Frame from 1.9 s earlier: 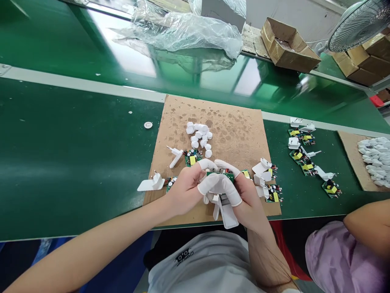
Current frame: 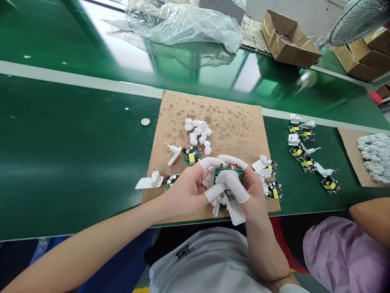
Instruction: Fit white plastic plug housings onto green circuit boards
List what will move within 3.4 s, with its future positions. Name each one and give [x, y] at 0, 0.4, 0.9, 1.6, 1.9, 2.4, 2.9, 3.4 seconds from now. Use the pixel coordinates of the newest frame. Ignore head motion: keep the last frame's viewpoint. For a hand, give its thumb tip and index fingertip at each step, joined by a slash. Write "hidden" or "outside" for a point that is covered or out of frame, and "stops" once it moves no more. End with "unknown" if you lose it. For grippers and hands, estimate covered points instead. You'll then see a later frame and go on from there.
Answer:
left hand: [231, 191]/[227, 169] [231, 187]/[224, 168] [228, 183]/[222, 171] [223, 180]/[224, 169] [231, 192]/[226, 172] [231, 185]/[223, 172] [229, 176]/[224, 172] [232, 181]/[222, 172]
right hand: [225, 174]/[221, 160] [228, 180]/[222, 157] [227, 181]/[220, 158] [234, 182]/[226, 158] [229, 186]/[220, 161] [227, 172]/[219, 163] [228, 176]/[220, 157] [219, 184]/[217, 162]

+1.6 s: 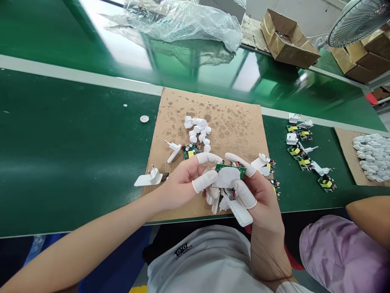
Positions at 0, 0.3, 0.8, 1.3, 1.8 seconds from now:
left hand: [223, 177]/[224, 166] [231, 189]/[226, 169] [231, 182]/[222, 170] [229, 172]/[223, 169] [231, 178]/[222, 170]
right hand: [233, 179]/[226, 156] [228, 183]/[220, 159] [227, 169]/[218, 160] [228, 174]/[220, 154] [218, 181]/[216, 160]

